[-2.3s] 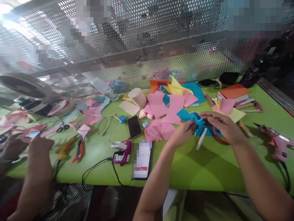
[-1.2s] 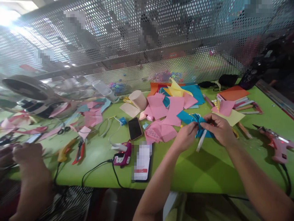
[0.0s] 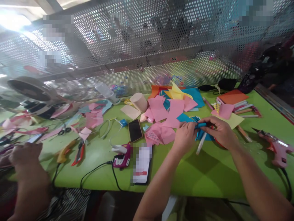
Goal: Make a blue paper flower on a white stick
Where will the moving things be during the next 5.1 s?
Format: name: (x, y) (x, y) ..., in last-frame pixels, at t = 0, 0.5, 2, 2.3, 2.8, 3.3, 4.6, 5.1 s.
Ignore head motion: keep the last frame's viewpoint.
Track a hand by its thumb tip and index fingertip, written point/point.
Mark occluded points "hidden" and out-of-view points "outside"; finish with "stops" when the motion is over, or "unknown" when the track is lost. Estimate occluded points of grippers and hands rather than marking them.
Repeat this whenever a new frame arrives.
left hand: (196, 130)/(197, 130) (195, 125)/(198, 131) (200, 128)/(202, 123) (199, 132)/(199, 133) (202, 133)/(197, 130) (201, 130)/(198, 133) (202, 129)/(201, 131) (201, 131)/(199, 133)

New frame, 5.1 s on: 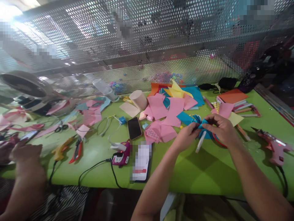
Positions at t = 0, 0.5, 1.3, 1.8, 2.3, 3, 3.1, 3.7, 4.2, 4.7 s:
left hand: (201, 129)/(199, 132) (201, 129)/(197, 131) (201, 126)/(197, 130) (204, 130)/(201, 134) (206, 133)/(200, 132) (202, 129)/(198, 131) (202, 129)/(197, 130) (196, 128)/(193, 127) (191, 126)/(190, 125) (181, 124)/(181, 124)
right hand: (202, 124)/(203, 120) (202, 123)/(200, 118) (202, 127)/(199, 115) (201, 127)/(201, 121) (200, 125)/(199, 121) (207, 123)/(207, 117) (207, 124)/(206, 118) (201, 127)/(202, 117) (203, 125)/(205, 112) (198, 126)/(203, 118)

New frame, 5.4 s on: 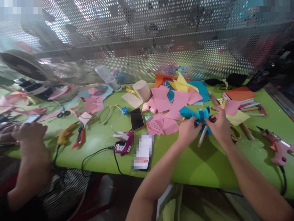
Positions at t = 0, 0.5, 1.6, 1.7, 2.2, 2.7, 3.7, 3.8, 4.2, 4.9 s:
blue paper flower: (203, 117) (202, 112) (213, 113) (215, 112) (212, 111) (210, 112) (210, 111) (210, 112) (207, 113) (203, 116)
left hand: (202, 123)/(199, 124) (198, 117)/(197, 118) (209, 120)/(203, 124) (208, 120)/(202, 124) (209, 119)/(203, 122) (202, 121)/(200, 123) (201, 121)/(200, 119) (192, 116)/(190, 114) (184, 118)/(183, 113) (201, 119)/(199, 116)
right hand: (204, 117)/(211, 109) (202, 119)/(202, 116) (207, 119)/(206, 116) (211, 120)/(204, 114) (210, 114)/(206, 115) (208, 115)/(203, 113) (208, 113)/(205, 115) (208, 113)/(206, 115) (204, 114)/(211, 107) (206, 117)/(208, 115)

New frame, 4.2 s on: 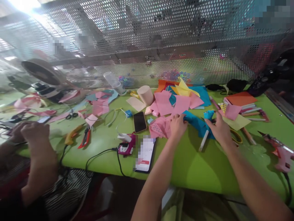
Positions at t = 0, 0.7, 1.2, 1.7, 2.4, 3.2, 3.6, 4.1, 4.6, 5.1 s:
blue paper flower: (208, 117) (204, 120) (204, 124) (204, 125) (204, 124) (210, 123) (209, 123) (210, 123) (209, 125) (208, 124)
left hand: (186, 121)/(185, 117) (202, 123)/(200, 120) (204, 123)/(201, 128) (206, 125)/(201, 128) (204, 124)/(200, 127) (207, 126)/(206, 126) (204, 127)/(206, 127) (210, 125)/(205, 129) (208, 125)/(206, 129) (206, 126)/(203, 129)
right hand: (205, 118)/(212, 111) (207, 121)/(209, 119) (207, 125)/(209, 124) (207, 125)/(208, 121) (205, 127)/(209, 124) (211, 120)/(213, 122) (211, 121)/(214, 122) (216, 117)/(214, 111) (212, 122)/(209, 120) (213, 122)/(208, 119)

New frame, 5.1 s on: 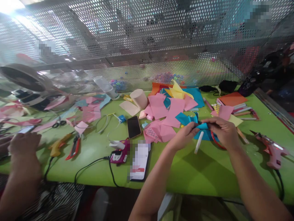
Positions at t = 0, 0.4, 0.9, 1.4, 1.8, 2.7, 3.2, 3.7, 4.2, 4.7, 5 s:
left hand: (200, 129)/(198, 132) (198, 126)/(197, 128) (199, 128)/(200, 126) (197, 128)/(197, 129) (202, 128)/(198, 131) (207, 133)/(202, 134) (206, 132)/(202, 133) unknown
right hand: (207, 124)/(202, 121) (205, 126)/(202, 120) (203, 125)/(201, 120) (200, 127)/(200, 119) (202, 128)/(200, 124) (200, 129)/(203, 127) (198, 131)/(200, 125) (201, 128)/(200, 126) (203, 127)/(198, 126) (203, 128)/(199, 128) (202, 128)/(196, 127)

